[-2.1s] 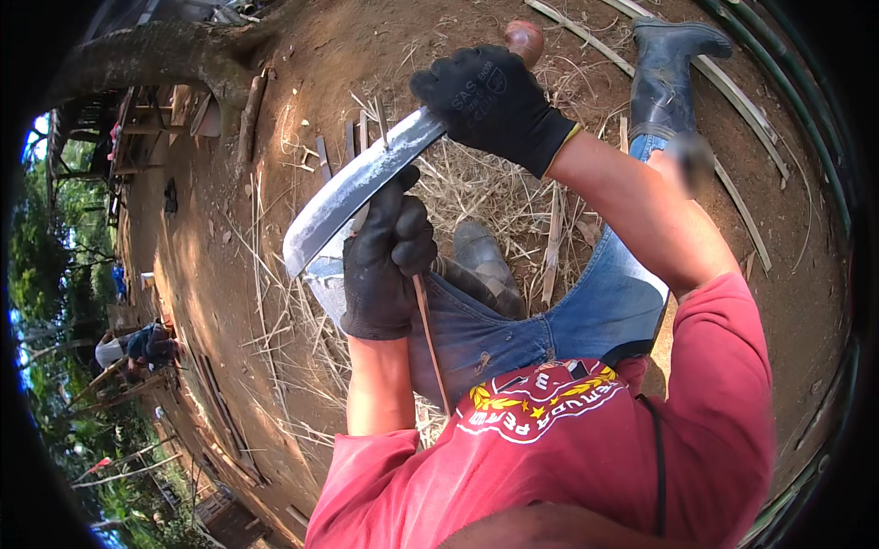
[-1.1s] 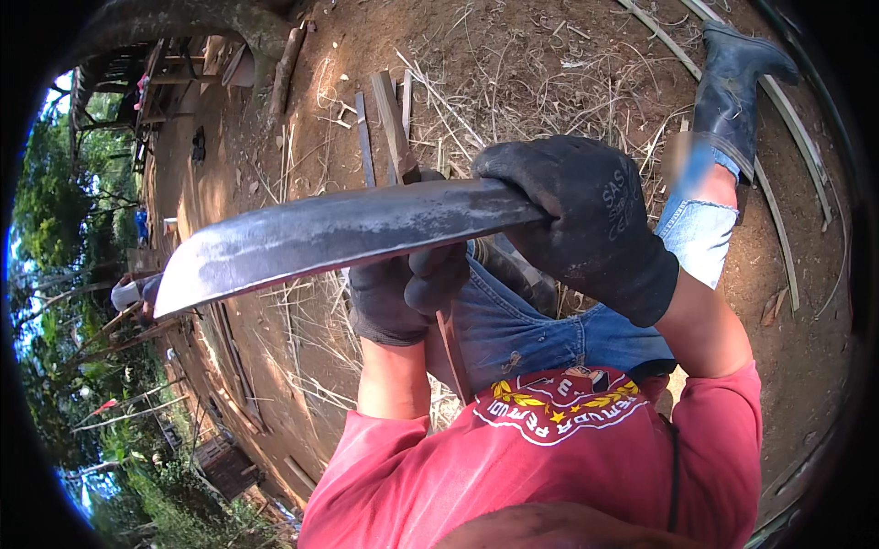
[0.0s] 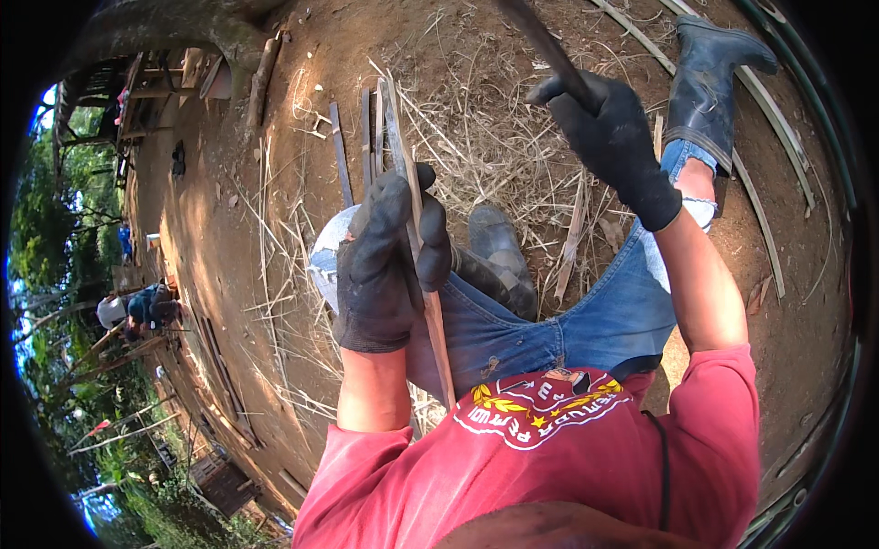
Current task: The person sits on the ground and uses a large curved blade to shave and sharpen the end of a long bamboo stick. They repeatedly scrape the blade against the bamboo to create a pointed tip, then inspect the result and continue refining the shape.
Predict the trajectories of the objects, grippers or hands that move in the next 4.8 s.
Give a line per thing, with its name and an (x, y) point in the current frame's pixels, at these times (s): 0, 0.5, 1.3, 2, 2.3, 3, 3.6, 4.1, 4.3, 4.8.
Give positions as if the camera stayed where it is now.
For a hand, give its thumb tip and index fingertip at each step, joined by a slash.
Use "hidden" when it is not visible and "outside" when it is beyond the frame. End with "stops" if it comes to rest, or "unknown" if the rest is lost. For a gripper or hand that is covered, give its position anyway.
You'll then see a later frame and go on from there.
large curved machete: (547, 48) (372, 177) (410, 200) (584, 19) (389, 223) (421, 137) (397, 187) (406, 170) (718, 96) (417, 248)
bamboo stick with tapered tip: (422, 254) (447, 249) (454, 261) (435, 248) (435, 293) (440, 271) (436, 271) (447, 264) (460, 267) (463, 280)
left hand: (382, 193)/(427, 172) (412, 188)/(454, 178) (436, 202)/(461, 189) (413, 200)/(453, 194) (405, 208)/(452, 203) (413, 194)/(461, 189) (405, 206)/(456, 209) (420, 198)/(467, 199) (440, 228)/(482, 227) (440, 223)/(478, 227)
right hand: (557, 98)/(550, 96) (472, 142)/(475, 123) (508, 169)/(511, 143) (581, 29)/(587, 34) (487, 192)/(491, 170) (503, 108)/(503, 85) (502, 179)/(506, 152) (502, 130)/(503, 116) (610, 23)/(623, 31) (496, 216)/(505, 197)

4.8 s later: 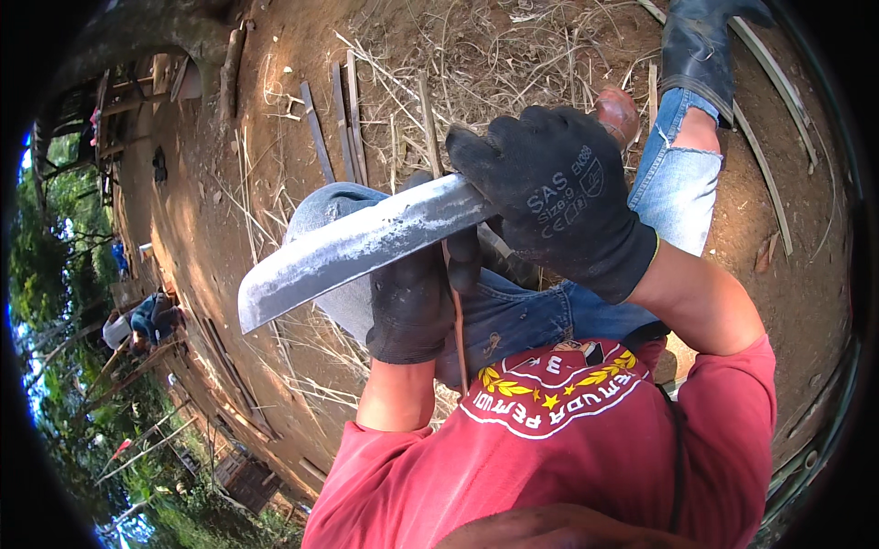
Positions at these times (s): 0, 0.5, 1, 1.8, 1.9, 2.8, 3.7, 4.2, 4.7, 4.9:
large curved machete: (391, 231) (399, 185) (409, 159) (423, 123) (465, 4) (392, 109) (546, 20) (554, 59) (604, 72) (583, 77)
bamboo stick with tapered tip: (448, 261) (461, 248) (456, 260) (469, 256) (473, 247) (439, 243) (447, 251) (442, 258) (452, 253) (452, 252)
left hand: (413, 199)/(459, 198) (434, 186)/(465, 186) (425, 200)/(464, 184) (441, 184)/(469, 183) (444, 193)/(471, 189) (427, 209)/(461, 209) (427, 205)/(471, 208) (396, 220)/(476, 212) (416, 207)/(469, 200) (421, 197)/(471, 200)
right hand: (479, 182)/(486, 159) (506, 149)/(487, 111) outside (532, 71)/(521, 48) (565, 7)/(575, 12) (518, 98)/(520, 63) (576, 50)/(586, 38) (552, 100)/(540, 83) (592, 125)/(572, 109) (576, 144)/(555, 123)

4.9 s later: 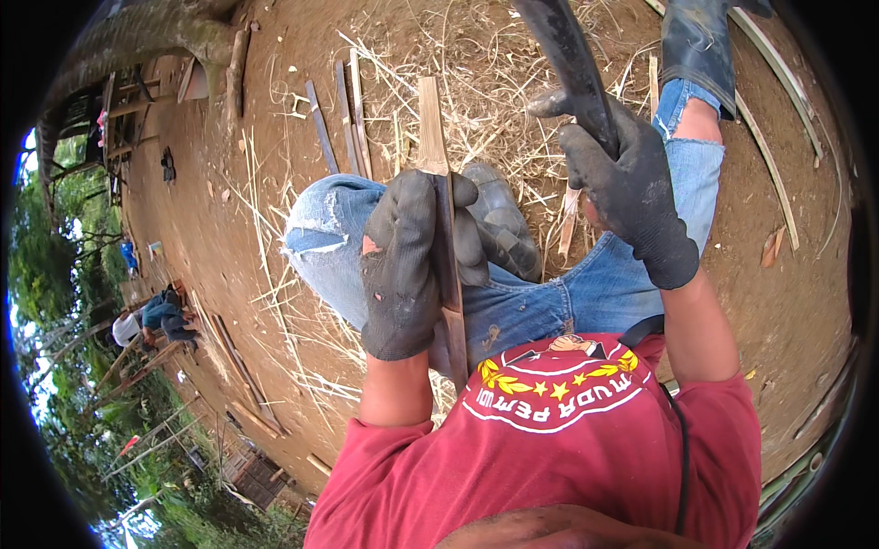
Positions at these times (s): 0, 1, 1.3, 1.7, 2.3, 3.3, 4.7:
large curved machete: (574, 66) (374, 208) (376, 198) (609, 24) (409, 212) (547, 61) (428, 148)
bamboo stick with tapered tip: (444, 240) (441, 262) (437, 270) (483, 240) (484, 255) (474, 249) (483, 249)
left hand: (411, 186)/(463, 190) (411, 178)/(467, 191) (417, 172)/(444, 209) (453, 194)/(497, 216) (476, 193)/(500, 202) (467, 180)/(483, 183) (481, 190)/(493, 189)
right hand: (569, 133)/(549, 112) (470, 181)/(459, 142) (463, 144)/(456, 109) (597, 51)/(598, 51) (506, 197)/(511, 166) (559, 134)/(546, 126) (532, 154)/(522, 129)

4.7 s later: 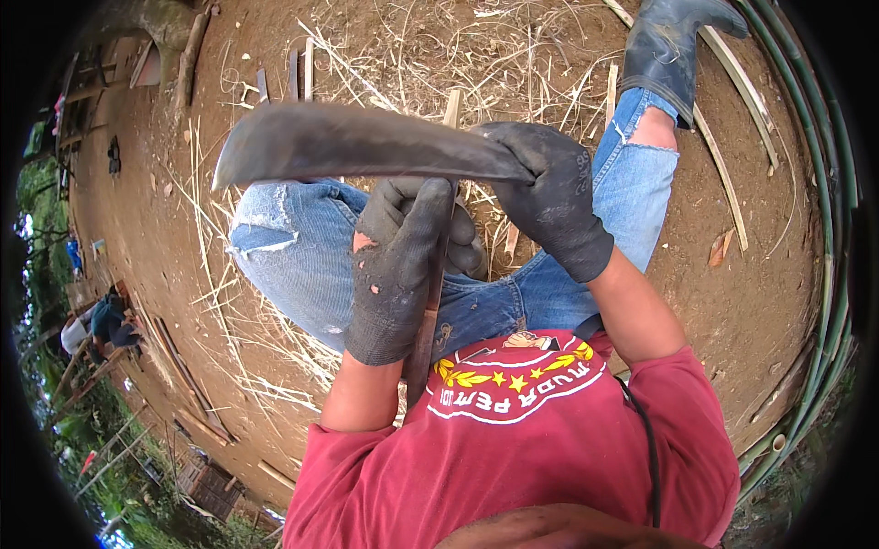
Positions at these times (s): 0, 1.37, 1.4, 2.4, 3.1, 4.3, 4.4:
large curved machete: (385, 141) (356, 229) (356, 233) (315, 229) (374, 30) (362, 98) (482, 18)
bamboo stick with tapered tip: (439, 247) (421, 290) (421, 290) (401, 274) (414, 252) (418, 245) (431, 253)
left hand: (441, 186)/(451, 186) (391, 200)/(440, 203) (389, 199)/(440, 203) (338, 218)/(421, 233) (388, 208)/(430, 223) (391, 212)/(433, 207) (396, 216)/(435, 217)
right hand: (491, 153)/(483, 127) (436, 209)/(447, 163) (435, 207)/(444, 160) (444, 191)/(449, 148) (482, 49)/(500, 41) (467, 93)/(473, 65) (498, 43)/(498, 32)

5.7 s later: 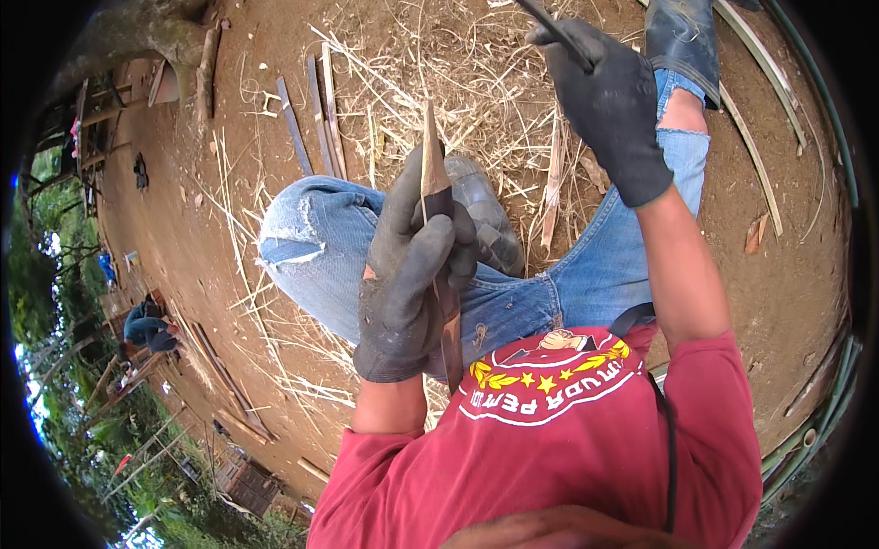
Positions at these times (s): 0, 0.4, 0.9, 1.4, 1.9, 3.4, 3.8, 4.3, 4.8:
large curved machete: (552, 27) (371, 211) (370, 196) (369, 181) (367, 179) (402, 73) (586, 34) (518, 30) (370, 160)
bamboo stick with tapered tip: (442, 240) (437, 270) (435, 250) (431, 247) (440, 246) (444, 247) (431, 236) (440, 239) (457, 239)
left hand: (446, 219)/(434, 153) (408, 212)/(446, 191) (420, 221)/(415, 148) (390, 207)/(431, 165) (415, 208)/(434, 164) (446, 203)/(439, 152) (392, 202)/(423, 146) (408, 193)/(436, 146) (445, 193)/(449, 142)
right hand: (540, 54)/(553, 46) (476, 186)/(473, 148) (550, 7)/(571, 16) (484, 160)/(486, 130) (495, 155)/(498, 110) (521, 76)/(523, 58) (573, 67)/(555, 68) (454, 91)/(451, 66) (507, 171)/(493, 122)

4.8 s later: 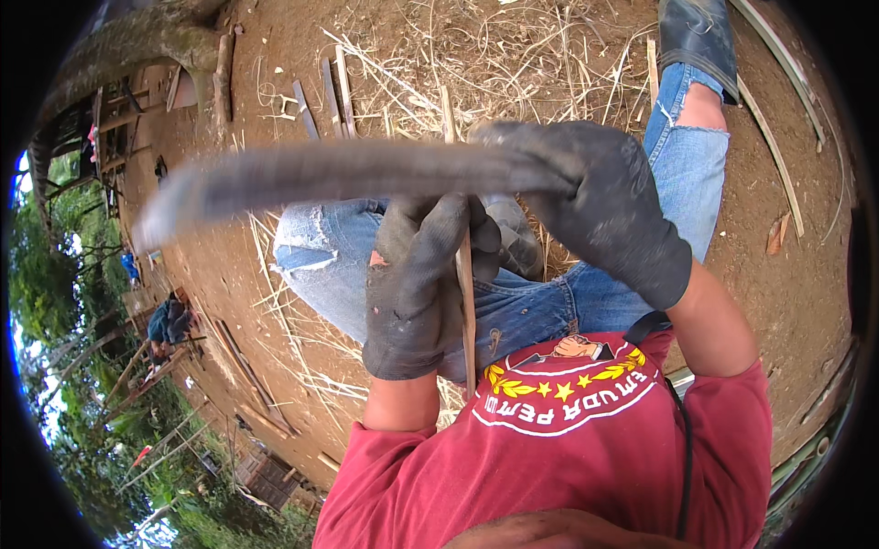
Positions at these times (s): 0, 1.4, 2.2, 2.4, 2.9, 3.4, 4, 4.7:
large curved machete: (378, 169) (487, 32) (356, 158) (395, 236) (390, 215) (673, 37) (383, 223) hidden
bamboo stick with tapered tip: (463, 247) (448, 252) (457, 255) (461, 268) (464, 259) (463, 247) (462, 260) (455, 264)
left hand: (447, 203)/(456, 148) (401, 199)/(454, 159) (421, 212)/(456, 175) (431, 240)/(457, 198) (439, 224)/(468, 193) (430, 203)/(472, 197) (431, 227)/(468, 197) (422, 218)/(463, 199)
right hand: (516, 177)/(499, 127) (437, 109)/(435, 98) (504, 180)/(504, 145) (485, 231)/(493, 171) (497, 194)/(483, 153) (641, 34)/(636, 41) (480, 222)/(481, 164) (626, 23)/(642, 31)

